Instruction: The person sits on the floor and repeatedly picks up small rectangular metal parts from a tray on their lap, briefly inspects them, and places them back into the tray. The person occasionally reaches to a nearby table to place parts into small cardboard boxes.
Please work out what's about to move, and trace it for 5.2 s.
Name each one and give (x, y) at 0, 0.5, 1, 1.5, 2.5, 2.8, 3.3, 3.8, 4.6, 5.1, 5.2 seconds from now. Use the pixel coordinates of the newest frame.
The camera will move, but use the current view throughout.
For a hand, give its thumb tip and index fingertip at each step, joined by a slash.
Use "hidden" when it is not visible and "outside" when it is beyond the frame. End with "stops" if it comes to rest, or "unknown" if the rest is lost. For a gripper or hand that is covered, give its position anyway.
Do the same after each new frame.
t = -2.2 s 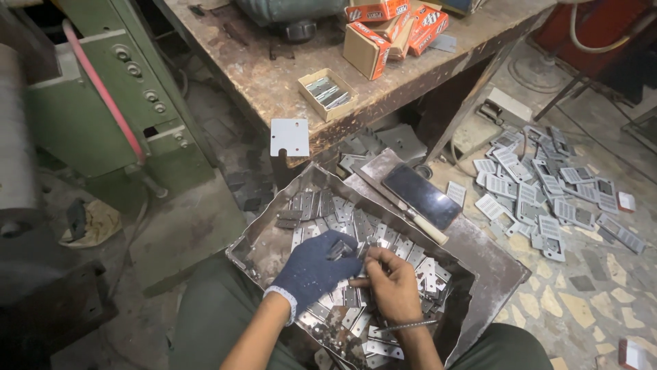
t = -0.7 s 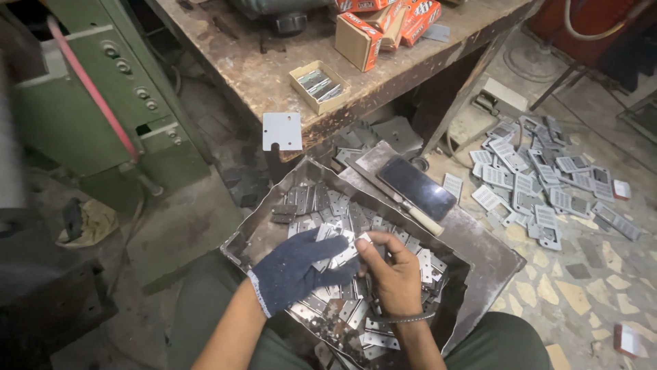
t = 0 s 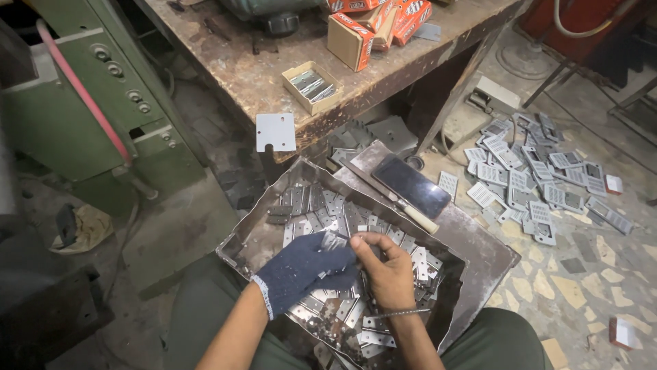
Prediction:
stack of metal hinges: (334, 243) (334, 243) (335, 241) (330, 240) (325, 234) (327, 239) (322, 236) (320, 232) (328, 239) stops
left hand: (347, 254)/(351, 255) (346, 254)/(352, 252) (349, 250)/(350, 246) (344, 248)/(349, 241) (334, 244)/(341, 238) (345, 247)/(343, 251) (329, 244)/(338, 236) (322, 238)/(331, 232) (347, 253)/(353, 240) (339, 248)/(350, 242) (343, 248)/(351, 243)
right hand: (355, 244)/(353, 238) (357, 242)/(353, 239) (356, 251)/(356, 240) (368, 244)/(359, 241) (360, 243)/(354, 238) (356, 244)/(352, 238) (375, 238)/(367, 238) (364, 244)/(361, 234) (356, 247)/(354, 239) stops

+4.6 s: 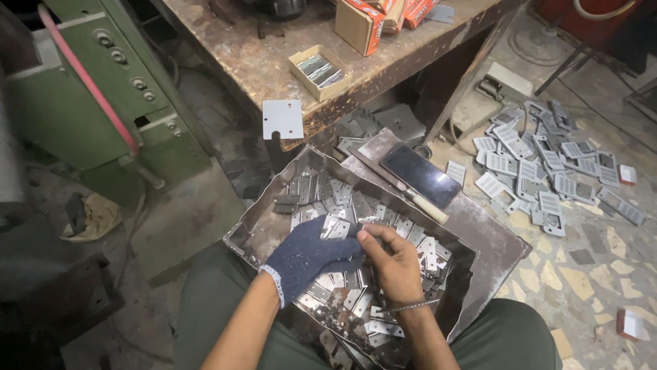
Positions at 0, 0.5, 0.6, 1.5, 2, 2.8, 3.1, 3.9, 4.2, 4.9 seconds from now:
left hand: (354, 242)/(360, 230) (346, 238)/(356, 232) (350, 237)/(358, 233) (354, 243)/(360, 235) (346, 237)/(351, 231) (340, 238)/(350, 229) (342, 234)/(355, 222) (344, 253)/(355, 242) (339, 259)/(353, 244) (337, 234)/(344, 230)
right hand: (362, 236)/(360, 229) (369, 236)/(364, 228) (367, 237)/(363, 229) (363, 238)/(360, 231) (366, 233)/(360, 236) (367, 237)/(363, 228) (366, 237)/(361, 229) (368, 233)/(360, 237) (389, 224)/(380, 228) (371, 235)/(363, 230)

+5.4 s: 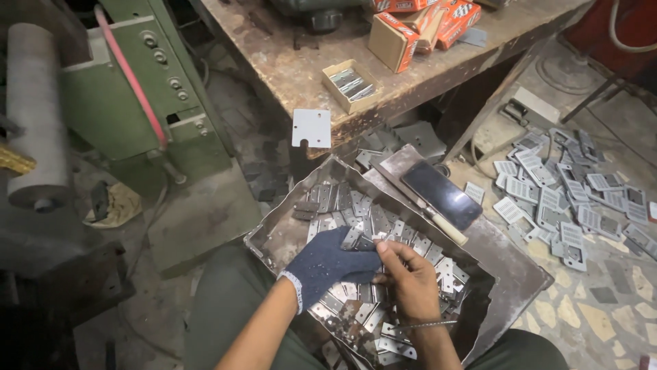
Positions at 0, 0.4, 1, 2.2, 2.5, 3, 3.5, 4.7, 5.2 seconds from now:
stack of metal hinges: (354, 239) (352, 239) (350, 236) (355, 235) (359, 233) (353, 232) (335, 211) (365, 233) (365, 237)
left hand: (374, 256)/(372, 248) (370, 252)/(370, 248) (357, 243)/(364, 237) (373, 253)/(373, 245) (371, 249)/(367, 249) (370, 242)/(368, 247) (338, 222)/(338, 214) (375, 253)/(377, 242) (371, 250)/(371, 246)
right hand: (382, 248)/(375, 246) (383, 248)/(374, 245) (406, 242)/(395, 242) (385, 253)/(380, 248) (386, 253)/(380, 250) (388, 245)/(382, 251) (387, 257)/(393, 229) (381, 252)/(385, 234) (389, 254)/(392, 232)

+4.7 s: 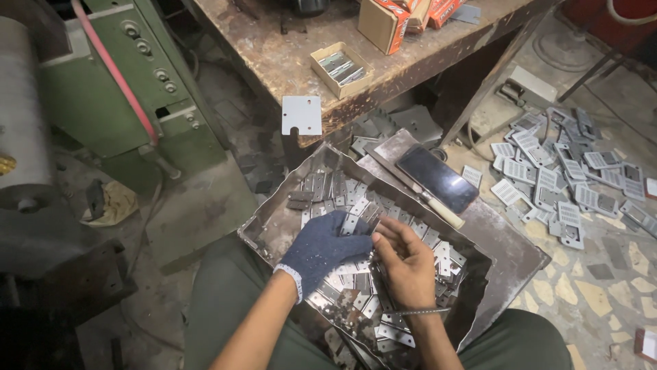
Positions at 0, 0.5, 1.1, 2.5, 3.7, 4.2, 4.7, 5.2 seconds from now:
left hand: (369, 239)/(372, 228) (365, 236)/(366, 232) (346, 226)/(356, 215) (363, 227)/(363, 219) (315, 195)/(317, 190) (304, 180)/(313, 176) (318, 37)/(320, 30) (364, 64)/(343, 59)
right hand: (376, 238)/(380, 220) (385, 239)/(387, 218) (395, 233)/(400, 214) (375, 233)/(372, 225) (348, 205)/(347, 203) (364, 219)/(364, 201) (375, 252)/(377, 239) (378, 246)/(379, 237)

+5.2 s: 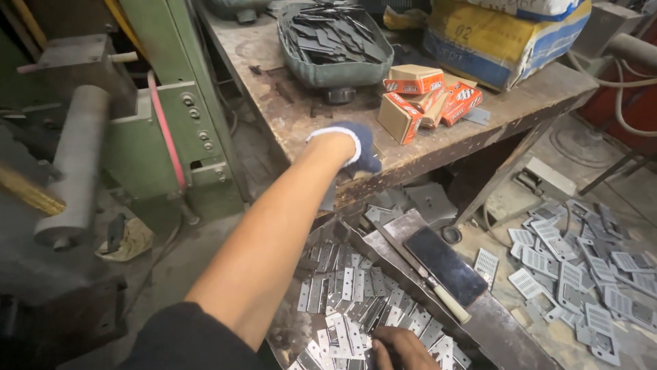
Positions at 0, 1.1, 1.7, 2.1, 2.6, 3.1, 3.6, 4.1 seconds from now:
small open cardboard box: hidden (379, 164) (364, 149) (434, 304) hidden hidden hidden hidden
stack of metal hinges: hidden hidden (386, 169) (428, 317) (371, 302) (318, 300) (324, 314) (327, 314)
left hand: (374, 167)/(357, 158) (370, 171)/(363, 160) (379, 182)/(375, 164) (440, 340)/(442, 320) (388, 309)/(391, 309) (331, 303)/(334, 300) (326, 301)/(339, 298) (331, 307)/(342, 306)
right hand: (377, 341)/(380, 331) (377, 343)/(378, 336) (374, 343)/(375, 331) (434, 343)/(436, 303) unknown

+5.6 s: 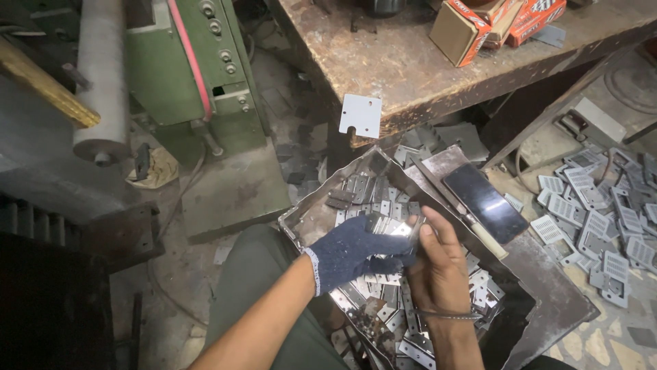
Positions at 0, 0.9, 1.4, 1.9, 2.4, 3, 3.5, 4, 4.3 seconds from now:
stack of metal hinges: (393, 232) (386, 227) (381, 224) (386, 224) (386, 226) (377, 221) (383, 222) (386, 229) (388, 227)
left hand: (403, 239)/(407, 235) (403, 237)/(399, 230) (392, 230)/(395, 226) (395, 234)/(400, 228) (404, 239)/(409, 233) (380, 230)/(393, 222) (397, 235)/(401, 230) (405, 241)/(405, 238) (402, 241)/(405, 237)
right hand: (427, 230)/(427, 211) (418, 237)/(423, 219) (422, 232)/(422, 218) (412, 234)/(408, 230) (419, 234)/(410, 227) (443, 231)/(441, 221) (423, 234)/(416, 226) (414, 235)/(410, 231) (417, 235)/(412, 230)

